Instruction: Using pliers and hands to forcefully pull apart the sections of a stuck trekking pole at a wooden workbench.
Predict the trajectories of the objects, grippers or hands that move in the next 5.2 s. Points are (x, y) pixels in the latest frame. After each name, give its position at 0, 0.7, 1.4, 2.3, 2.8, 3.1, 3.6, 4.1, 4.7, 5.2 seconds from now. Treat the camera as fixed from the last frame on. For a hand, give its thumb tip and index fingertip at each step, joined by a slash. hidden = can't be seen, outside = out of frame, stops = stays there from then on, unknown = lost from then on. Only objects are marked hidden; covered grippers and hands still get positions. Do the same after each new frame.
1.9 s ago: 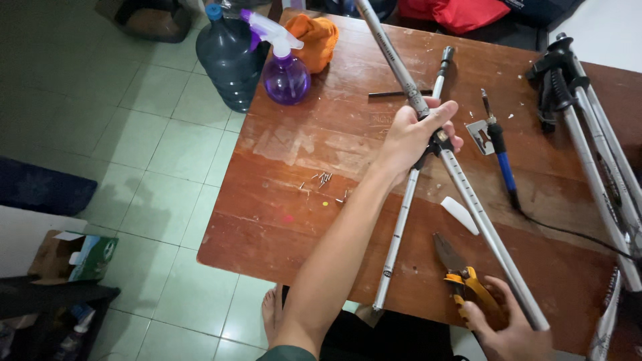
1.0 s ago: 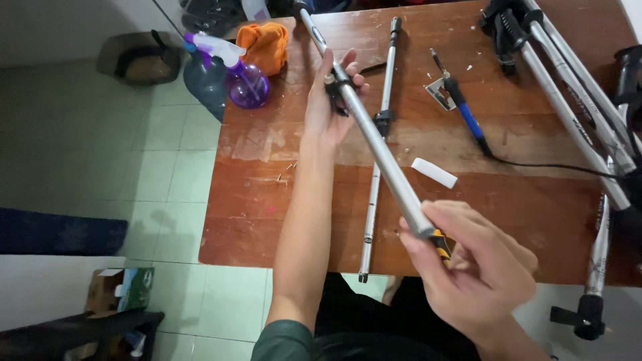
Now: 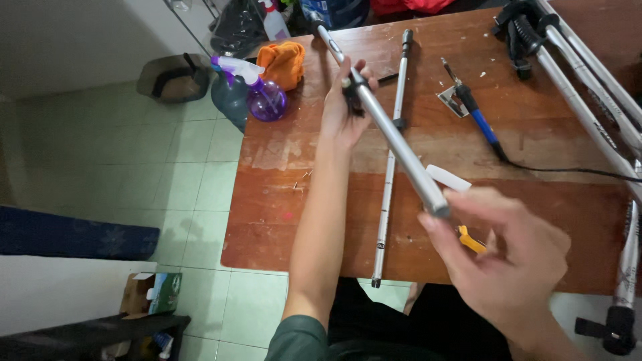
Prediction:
silver trekking pole with black clamp and grip: (358, 84) (367, 120) (367, 124) (378, 126) (379, 124) (379, 119) (382, 121) (377, 119) (372, 121) (366, 124)
yellow and black pliers: (469, 241) (460, 243) (474, 341) (457, 316) (456, 312) (456, 321) (451, 321) (449, 327) (434, 327) (440, 337)
left hand: (347, 58)/(360, 64) (366, 99)/(372, 92) (369, 99)/(367, 111) (379, 105)/(381, 117) (373, 101)/(384, 116) (381, 91)/(382, 93) (391, 98)/(388, 99) (384, 100)/(376, 107) (370, 103)/(372, 111) (363, 106)/(371, 107)
right hand: (422, 213)/(449, 194) (453, 264)/(470, 257) outside/(450, 352) (457, 354)/(448, 341) (445, 337)/(455, 306) (438, 353)/(437, 330) (442, 358)/(434, 325) outside/(445, 330) outside outside/(418, 343)

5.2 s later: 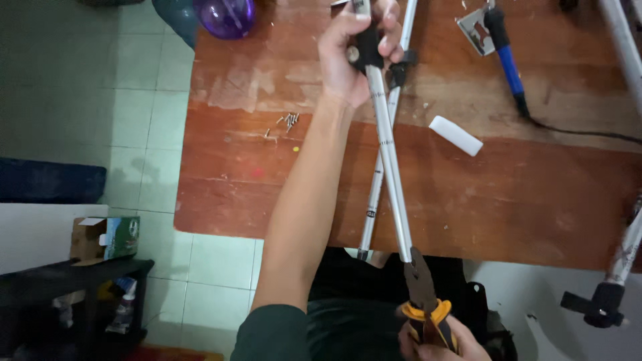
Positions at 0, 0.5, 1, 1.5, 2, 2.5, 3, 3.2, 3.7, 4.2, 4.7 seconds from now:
silver trekking pole with black clamp and grip: (369, 50) (376, 51) (393, 29) (388, 10) outside (374, 23) (371, 40) (380, 49) (386, 36) outside outside
yellow and black pliers: (425, 309) (425, 305) (425, 272) (436, 258) (446, 249) (431, 251) (421, 255) (424, 261) (436, 264) (459, 250) (467, 228)
left hand: (368, 21)/(379, 23) (375, 22)/outside outside outside/(417, 5) (446, 5)/(447, 27) outside/(392, 22) (383, 5)/(384, 31) (395, 5)/(392, 34) outside/(404, 33) outside outside
right hand: (418, 340)/(399, 310) (411, 329)/(398, 303) (417, 287)/(411, 267) (428, 284)/(436, 267) (432, 277)/(451, 257) (428, 281)/(442, 256) (420, 302)/(427, 271) (422, 310)/(425, 283) (425, 314)/(434, 286) (442, 294)/(451, 276) (452, 245)/(455, 255)

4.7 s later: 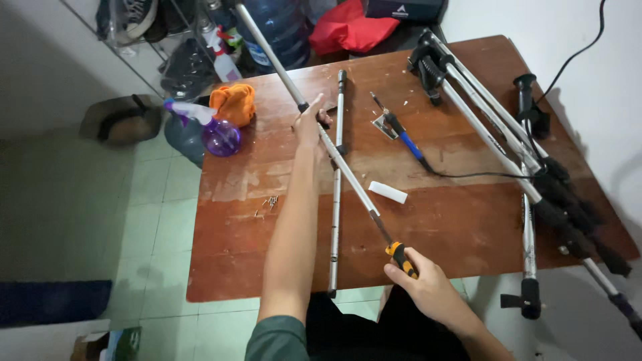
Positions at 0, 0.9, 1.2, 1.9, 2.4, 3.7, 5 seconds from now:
silver trekking pole with black clamp and grip: (309, 114) (304, 132) (311, 130) (315, 124) (318, 126) (326, 130) (310, 132)
yellow and black pliers: (395, 251) (375, 244) (380, 244) (385, 273) (400, 279) (410, 286) (393, 278)
left hand: (323, 95)/(318, 110) (308, 107)/(305, 120) (314, 103)/(314, 104) (300, 93)/(316, 98) (301, 107)/(320, 101) (329, 101)/(332, 109) (312, 113)/(312, 120)
right hand: (387, 264)/(395, 273) (384, 291)/(367, 268) (390, 291)/(376, 272) (401, 325)/(384, 300) (413, 340)/(400, 310) (436, 340)/(402, 303) (405, 333)/(393, 311)

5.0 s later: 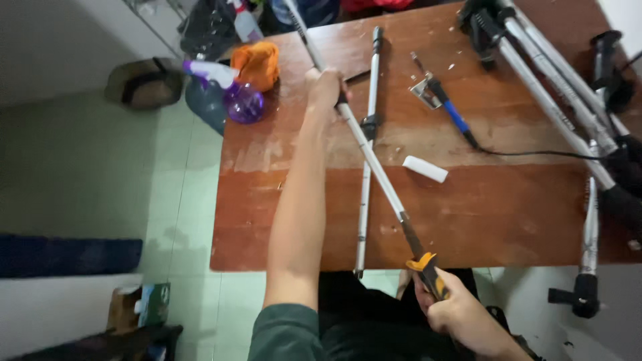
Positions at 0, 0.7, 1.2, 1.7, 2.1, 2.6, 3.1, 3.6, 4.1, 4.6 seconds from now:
silver trekking pole with black clamp and grip: (338, 98) (335, 95) (349, 100) (358, 81) (357, 82) (356, 83) (341, 92) (342, 78) (339, 94) (352, 94)
yellow and black pliers: (423, 264) (421, 243) (429, 259) (478, 234) (466, 228) (462, 232) (464, 209) (469, 256) (458, 289) (465, 291)
left hand: (342, 76)/(342, 84) (328, 69)/(337, 76) (346, 83)/(351, 83) (350, 56)/(354, 64) (346, 60)/(352, 67) (342, 58)/(343, 68) (327, 64)/(329, 73) (336, 52)/(342, 61) (308, 68)/(322, 74) (356, 54)/(348, 66)
right hand: (435, 322)/(422, 298) (427, 278)/(436, 255) (438, 311)/(419, 281) (472, 247)/(493, 222) (461, 244)/(459, 228) (451, 251)/(458, 246) (481, 236)/(492, 221) (455, 275)/(453, 276) (456, 322)/(453, 325) (467, 301)/(461, 326)

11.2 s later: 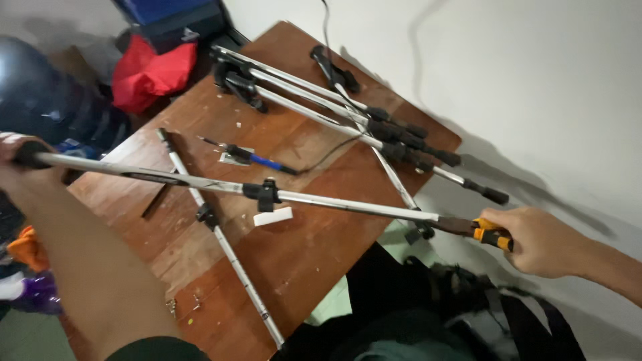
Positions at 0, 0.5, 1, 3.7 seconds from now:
silver trekking pole with black clamp and grip: hidden (258, 174) (264, 169) (173, 228)
yellow and black pliers: (481, 231) (482, 204) (503, 191) (381, 186)
right hand: (513, 244)/(498, 244) (510, 222)/(493, 198) (530, 197)/(534, 180) (384, 206)/(371, 194)

